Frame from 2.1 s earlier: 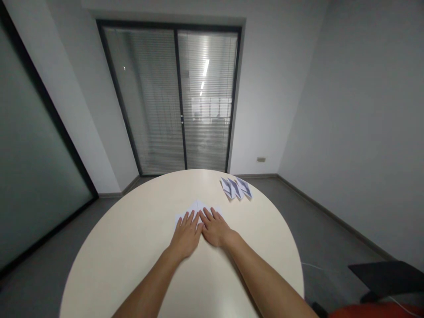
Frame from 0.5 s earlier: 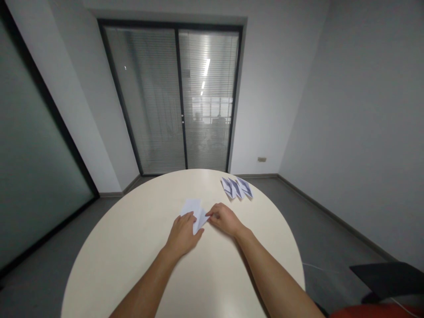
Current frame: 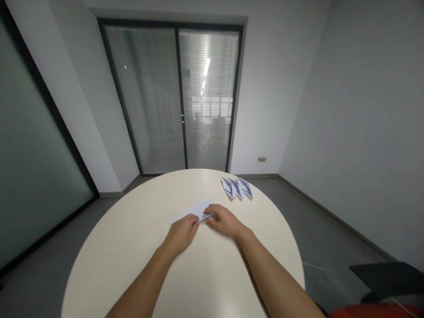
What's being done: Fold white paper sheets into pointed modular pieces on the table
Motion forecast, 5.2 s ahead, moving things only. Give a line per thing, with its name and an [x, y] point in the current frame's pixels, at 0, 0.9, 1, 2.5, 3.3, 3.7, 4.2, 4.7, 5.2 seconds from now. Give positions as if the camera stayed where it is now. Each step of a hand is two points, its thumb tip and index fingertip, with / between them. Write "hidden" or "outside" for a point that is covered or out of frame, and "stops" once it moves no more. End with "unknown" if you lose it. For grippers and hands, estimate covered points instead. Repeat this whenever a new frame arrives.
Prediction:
white folded paper sheet: [197, 212] [200, 209] [200, 214] [201, 220] [200, 219] [200, 219] [197, 219] stops
left hand: [198, 222]/[202, 223] [186, 210]/[185, 206] [186, 209]/[184, 205] [203, 229]/[199, 215] [198, 226]/[200, 217] [196, 225]/[198, 217] [176, 220]/[176, 212] [175, 221]/[172, 217] [176, 221]/[173, 218]
right hand: [210, 221]/[205, 215] [214, 206]/[214, 200] [214, 205]/[215, 198] [206, 219]/[206, 208] [214, 217]/[213, 209] [215, 216]/[214, 211] [216, 216]/[215, 211] [218, 215]/[217, 211] [218, 215]/[214, 212]

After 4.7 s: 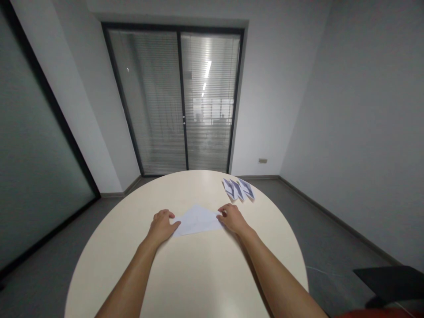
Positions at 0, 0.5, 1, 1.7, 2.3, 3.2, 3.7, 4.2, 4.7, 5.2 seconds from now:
left hand: [177, 222]/[173, 218] [177, 222]/[175, 218] [177, 222]/[175, 219] [178, 221]/[179, 215] [181, 221]/[183, 223] [190, 228]/[186, 225] [191, 228]/[187, 227] [191, 227]/[187, 227] [190, 222]/[186, 226] [186, 219]/[185, 224]
right hand: [219, 216]/[219, 212] [220, 216]/[215, 213] [219, 216]/[215, 216] [219, 217]/[215, 217] [214, 224]/[218, 223] [207, 223]/[214, 208] [207, 225]/[212, 208] [207, 226]/[211, 214] [216, 220]/[215, 220] [218, 219]/[218, 216]

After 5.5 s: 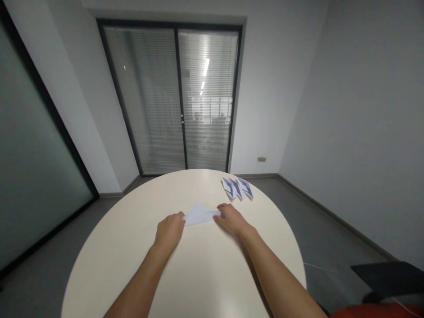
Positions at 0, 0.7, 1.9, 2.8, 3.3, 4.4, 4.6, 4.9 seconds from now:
left hand: [182, 220]/[183, 222] [181, 222]/[184, 217] [206, 221]/[201, 211] [200, 225]/[202, 213] [196, 221]/[191, 215] [200, 227]/[199, 220] [198, 226]/[199, 220] [197, 223]/[203, 220]
right hand: [216, 216]/[217, 210] [217, 215]/[220, 211] [200, 233]/[195, 212] [205, 220]/[206, 208] [202, 225]/[200, 217] [209, 221]/[204, 216] [207, 223]/[203, 218] [206, 224]/[203, 223]

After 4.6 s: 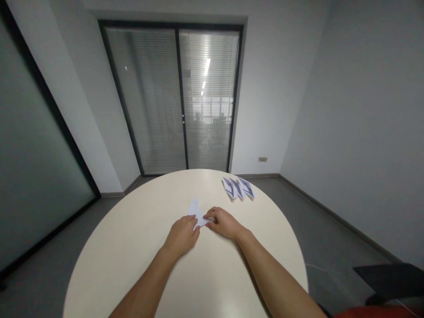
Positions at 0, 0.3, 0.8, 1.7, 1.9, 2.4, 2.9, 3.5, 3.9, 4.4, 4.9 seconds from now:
left hand: [198, 227]/[200, 222] [198, 224]/[203, 222] [201, 223]/[206, 222] [195, 220]/[197, 213] [192, 217]/[193, 211] [188, 220]/[186, 211] [183, 221]/[182, 212] [183, 221]/[184, 219] [184, 222]/[185, 220] [191, 223]/[189, 225] [196, 224]/[191, 215]
right hand: [208, 224]/[203, 219] [206, 225]/[203, 224] [205, 232]/[200, 214] [211, 209]/[209, 209] [211, 212]/[209, 207] [216, 215]/[212, 205] [218, 214]/[217, 205] [218, 214]/[217, 213] [219, 213]/[217, 214] [210, 218]/[216, 215] [204, 220]/[212, 207]

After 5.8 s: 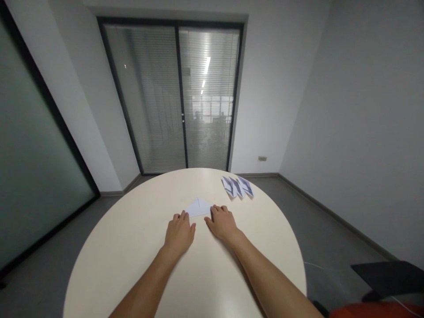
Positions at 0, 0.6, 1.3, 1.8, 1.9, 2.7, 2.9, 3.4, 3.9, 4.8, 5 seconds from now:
white folded paper sheet: [199, 208] [198, 210] [198, 211] [199, 210] [199, 210] [200, 211] [200, 212] [201, 212] [197, 214] [197, 215] [199, 218]
left hand: [193, 223]/[189, 215] [183, 220]/[187, 218] [185, 218]/[186, 217] [185, 216]/[186, 216] [185, 216]/[186, 216] [185, 216]/[185, 215] [184, 215]/[185, 215] [187, 217]/[189, 214] [189, 219]/[188, 213] [193, 222]/[195, 213] [195, 224]/[195, 215]
right hand: [207, 217]/[211, 212] [211, 215]/[212, 216] [211, 212]/[212, 213] [211, 214]/[213, 215] [211, 215]/[213, 215] [218, 211]/[212, 207] [219, 209]/[211, 204] [213, 203]/[207, 198] [204, 214]/[198, 207] [203, 225]/[197, 216] [202, 231]/[199, 212]

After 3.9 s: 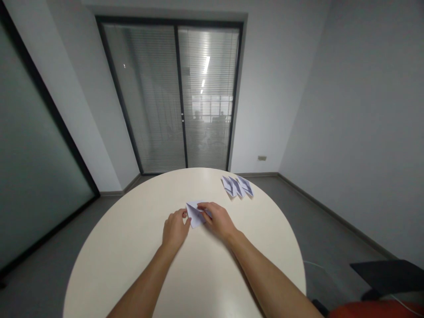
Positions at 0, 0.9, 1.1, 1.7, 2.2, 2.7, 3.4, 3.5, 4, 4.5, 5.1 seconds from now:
left hand: [188, 218]/[187, 212] [193, 221]/[194, 213] [194, 223]/[195, 215] [196, 227]/[197, 223] [196, 226]/[198, 221] [197, 226]/[198, 220] [193, 223]/[194, 218] [193, 223]/[195, 217] [195, 226]/[199, 222] [194, 225]/[198, 222] [193, 221]/[196, 225]
right hand: [203, 213]/[197, 206] [202, 224]/[196, 215] [202, 230]/[198, 211] [201, 230]/[200, 213] [202, 223]/[201, 207] [202, 224]/[201, 210] [202, 227]/[202, 220] [202, 228]/[202, 224] [201, 233]/[200, 223] [201, 221]/[202, 225] [204, 221]/[204, 223]

